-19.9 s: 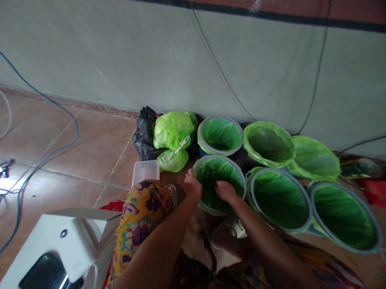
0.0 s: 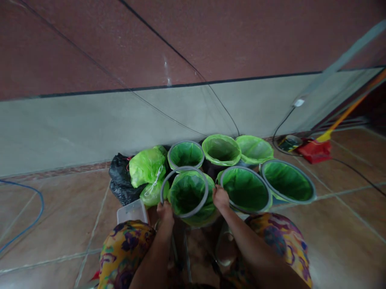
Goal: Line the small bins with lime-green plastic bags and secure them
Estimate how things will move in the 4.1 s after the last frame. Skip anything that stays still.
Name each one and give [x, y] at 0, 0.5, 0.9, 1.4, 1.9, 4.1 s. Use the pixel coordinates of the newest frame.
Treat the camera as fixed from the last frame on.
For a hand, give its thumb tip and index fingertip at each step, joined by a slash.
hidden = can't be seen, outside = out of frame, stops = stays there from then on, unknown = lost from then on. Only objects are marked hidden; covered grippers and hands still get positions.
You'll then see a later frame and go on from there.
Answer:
grey plastic bin ring: [185, 192] [165, 190] [148, 187] [149, 186] [143, 187] [170, 184]
right hand: [216, 190]/[215, 188] [205, 188]/[204, 181] [194, 189]/[192, 185] [188, 188]/[185, 186] [182, 190]/[181, 190] [176, 184]/[173, 186]

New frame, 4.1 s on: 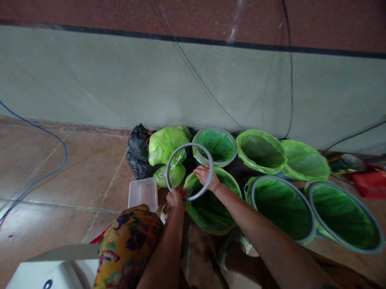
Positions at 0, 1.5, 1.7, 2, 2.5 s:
grey plastic bin ring: [190, 172] [213, 197] stops
left hand: [175, 187]/[178, 186] [184, 189]/[185, 195] [186, 190]/[187, 194] [188, 190]/[186, 193] [188, 191]/[184, 186]
right hand: [197, 174]/[192, 175] [258, 188]/[246, 187] [243, 194]/[241, 189] [241, 194]/[239, 191] [241, 195]/[237, 192]

